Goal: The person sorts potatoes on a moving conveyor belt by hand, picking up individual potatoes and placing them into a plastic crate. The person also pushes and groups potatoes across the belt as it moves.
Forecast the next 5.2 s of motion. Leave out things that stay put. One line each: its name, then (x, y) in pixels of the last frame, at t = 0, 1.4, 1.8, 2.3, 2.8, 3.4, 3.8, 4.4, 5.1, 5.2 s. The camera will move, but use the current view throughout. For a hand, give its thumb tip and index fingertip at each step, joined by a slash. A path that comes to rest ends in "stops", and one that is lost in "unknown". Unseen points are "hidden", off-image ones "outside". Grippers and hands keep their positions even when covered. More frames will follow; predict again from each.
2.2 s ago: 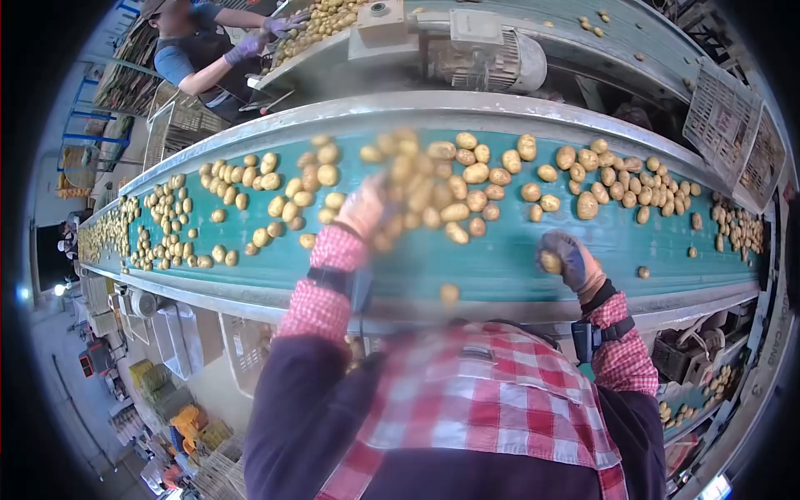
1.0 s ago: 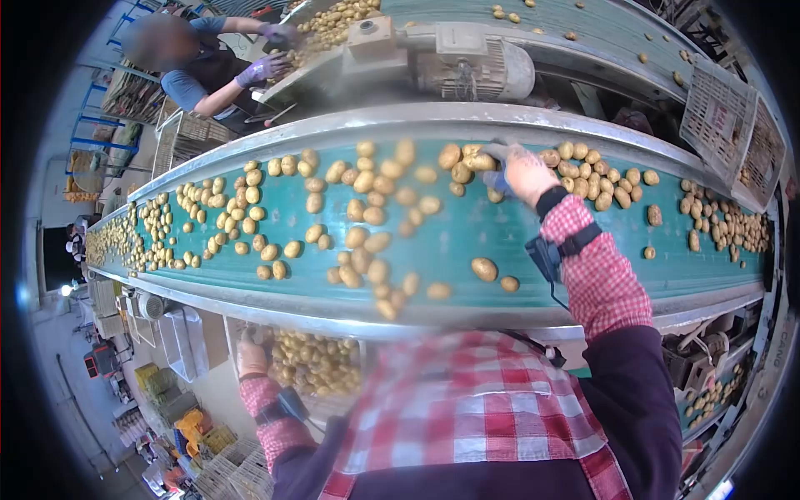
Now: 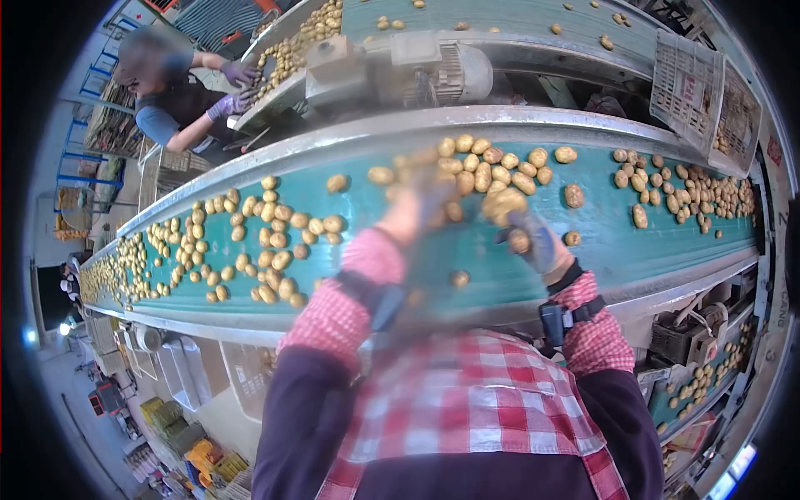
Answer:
brown blemished potato: (574, 196) (573, 203) (656, 241) hidden hidden hidden hidden hidden hidden hidden
left hand: (448, 182)/(443, 173) (388, 312)/(370, 306) (490, 175)/(479, 161) (520, 243)/(506, 222) (695, 234)/(701, 207) (697, 223)/(695, 213) (637, 242)/(628, 229) (686, 240)/(670, 228) (700, 208)/(700, 191) (691, 205)/(687, 187)
right hand: (513, 226)/(499, 219) (580, 208)/(567, 194) (661, 216)/(648, 225) (673, 205)/(674, 190) (702, 215)/(687, 208) (737, 287)/(734, 281) (718, 192)/(714, 182) (716, 237)/(713, 226) (708, 221)/(704, 206) (730, 223)/(721, 213)

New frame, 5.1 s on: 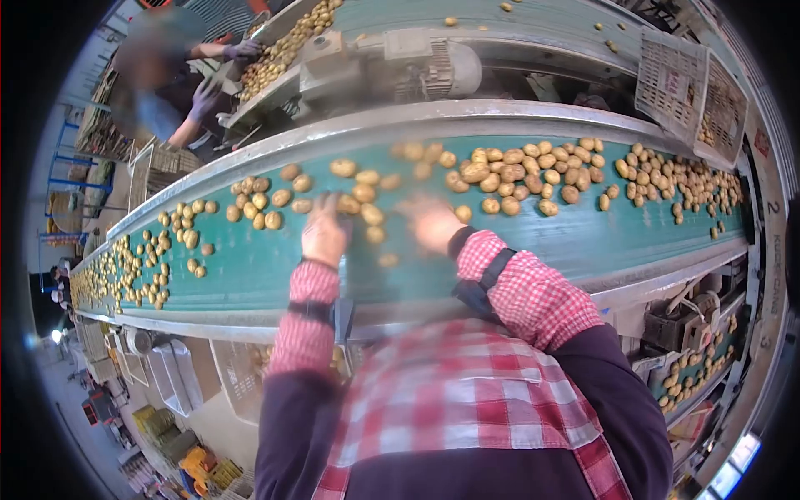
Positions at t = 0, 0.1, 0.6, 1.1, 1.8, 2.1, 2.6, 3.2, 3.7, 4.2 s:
handful of yellow potatoes: hidden (436, 218) (539, 245) (593, 243) hidden hidden hidden hidden hidden hidden
left hand: (346, 218)/(340, 193) (356, 214)/(351, 189) (513, 214)/(510, 192) (587, 228)/(591, 204) (597, 209)/(598, 198) (636, 215)/(636, 202) (646, 218)/(644, 208) (677, 219)/(675, 209) (682, 226)/(681, 216) (695, 226)/(695, 210)
right hand: (413, 232)/(398, 209) (432, 232)/(421, 216) (543, 240)/(523, 212) (601, 239)/(581, 223) (691, 293)/(689, 286) (666, 184)/(667, 174) (679, 207)/(682, 194) (718, 222)/(719, 213) (696, 213)/(699, 197) (719, 179)/(717, 172)

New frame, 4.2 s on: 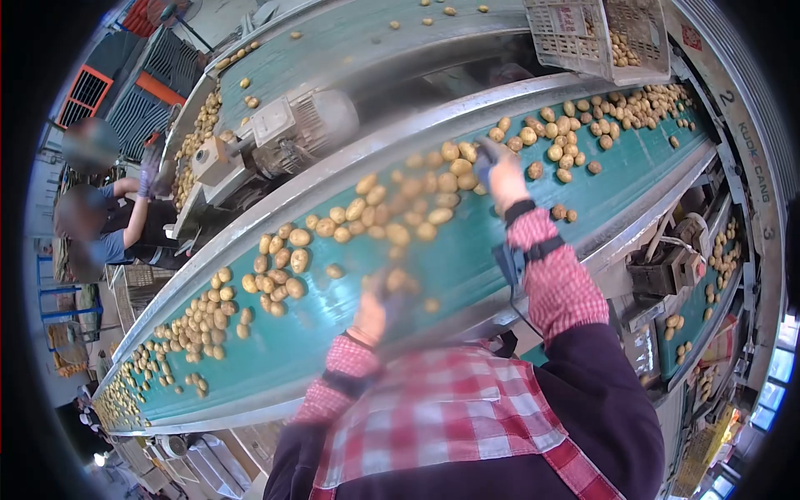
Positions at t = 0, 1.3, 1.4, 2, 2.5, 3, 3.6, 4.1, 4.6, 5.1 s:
handful of brownish potatoes: hidden hidden hidden hidden hidden (616, 158) (648, 136) (635, 244) hidden hidden
left hand: (400, 292)/(397, 262) (503, 267)/(490, 236) (501, 260)/(487, 233) (524, 181)/(515, 163) (548, 130)/(536, 117) (620, 142)/(611, 145) (649, 126)/(641, 123) (637, 255)/(616, 226) (598, 275)/(590, 286) (617, 107)/(608, 93)
right hand: (481, 154)/(478, 139) (548, 191)/(543, 170) (607, 193)/(602, 181) (631, 197)/(627, 187) (634, 191)/(628, 178) (645, 127)/(640, 115) (648, 145)/(641, 134) (660, 141)/(650, 135) (662, 127)/(654, 117) (682, 144)/(676, 135)

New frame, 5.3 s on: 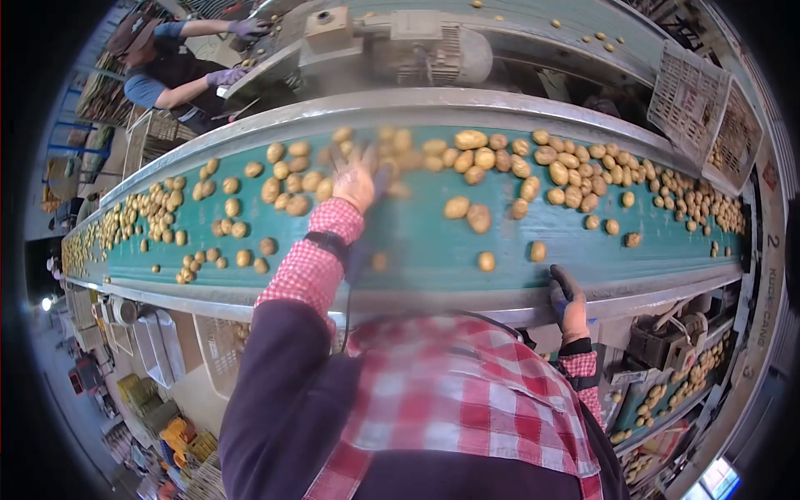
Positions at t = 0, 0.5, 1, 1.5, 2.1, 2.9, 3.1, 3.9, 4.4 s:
oval yellow potato: hidden hidden (514, 216) (454, 246) (529, 216) hidden hidden hidden hidden
handful of large potatoes: hidden hidden (575, 241) (592, 180) (593, 202) (673, 235) (688, 239) (703, 279) hidden
left hand: (380, 169)/(375, 142) (475, 145)/(481, 131) (511, 221)/(517, 199) (462, 261)/(459, 235) (533, 221)/(532, 196) (681, 216)/(686, 196) (647, 179)/(650, 164) (700, 219)/(700, 206) (695, 223)/(698, 212)
right hand: (553, 285)/(554, 269) (487, 238)/(469, 221) (583, 232)/(566, 230) (591, 183)/(582, 177) (588, 221)/(579, 212) (687, 227)/(674, 215) (701, 234)/(688, 222) (702, 279)/(698, 271) (725, 271)/(724, 264)

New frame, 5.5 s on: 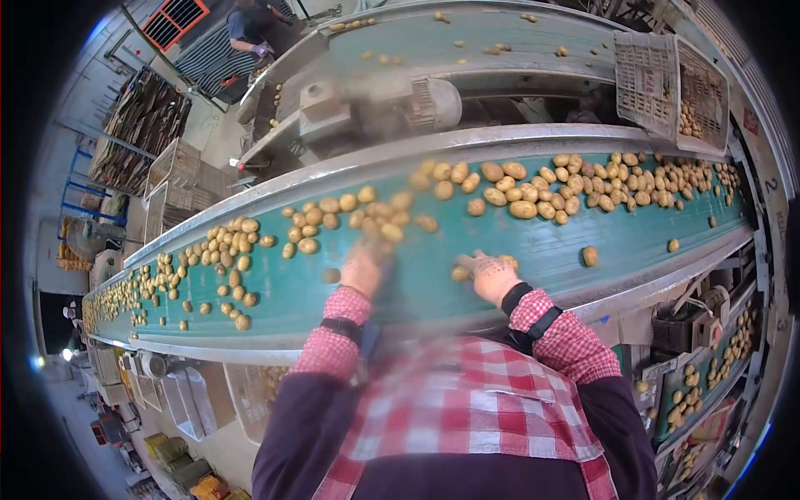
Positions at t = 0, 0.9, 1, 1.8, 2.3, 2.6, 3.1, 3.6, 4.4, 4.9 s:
handful of golden potatoes: (464, 271) (564, 266) (589, 259) (628, 218) (692, 333) hidden hidden hidden hidden hidden
handful of oval potatoes: hidden hidden hidden hidden hidden hidden (639, 181) (662, 210) (697, 210) (702, 204)
left hand: (385, 259)/(380, 239) (541, 186)/(537, 166) (544, 188)/(538, 168) (649, 236)/(653, 210) (681, 262)/(681, 250) (600, 173)/(594, 164) (598, 230)/(593, 219) (580, 228)/(574, 207) (631, 166)/(625, 149) (669, 180)/(661, 164)
right hand: (469, 275)/(460, 261) (558, 269)/(549, 252) (594, 254)/(581, 251) (645, 206)/(622, 199) (702, 323)/(697, 323) (713, 290)/(712, 285) (641, 190)/(636, 176) (660, 215)/(656, 206) (696, 211)/(690, 205) (704, 193)/(694, 190)

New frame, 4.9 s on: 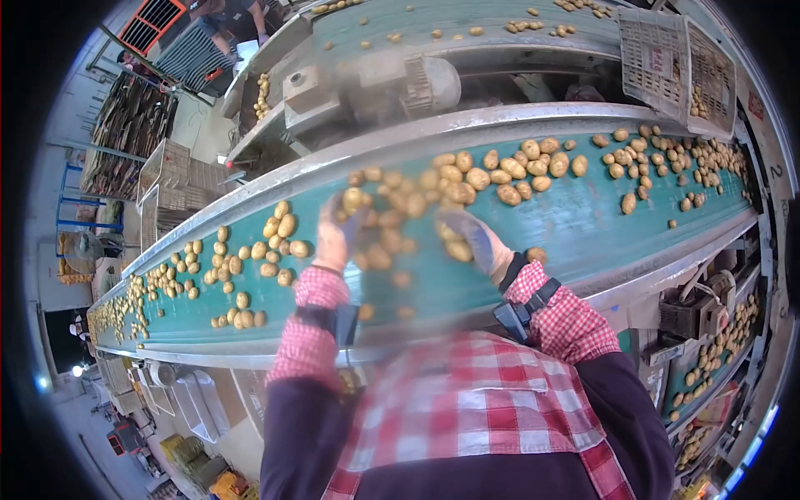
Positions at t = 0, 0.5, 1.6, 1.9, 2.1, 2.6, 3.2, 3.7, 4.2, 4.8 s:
handful of oval potatoes: (454, 240) (642, 326) hidden hidden hidden hidden hidden hidden hidden hidden
handful of small potatoes: hidden hidden hidden (601, 161) (632, 189) (662, 65) hidden hidden hidden hidden
long yellow potato: hidden hidden hidden hidden hidden (628, 203) (628, 203) (628, 203) (628, 203) (664, 184)
dark spotted potato: hidden hidden hidden hidden hidden hidden (702, 199) (703, 198) (703, 195) (722, 209)
left hand: (365, 213)/(349, 192) (618, 297)/(636, 276) (548, 176)/(546, 160) (593, 175)/(585, 155) (646, 195)/(639, 168) (635, 224)/(636, 206) (652, 195)/(650, 178) (566, 304)/(549, 305) (644, 212)/(635, 197) (677, 186)/(668, 178)
right hand: (450, 219)/(438, 215) (649, 308)/(653, 288) (572, 150)/(564, 146) (606, 159)/(590, 149) (630, 186)/(618, 172) (683, 91)/(669, 85) (707, 218)/(699, 213) (701, 194)/(699, 184) (701, 206)/(698, 187) (721, 201)/(716, 196)

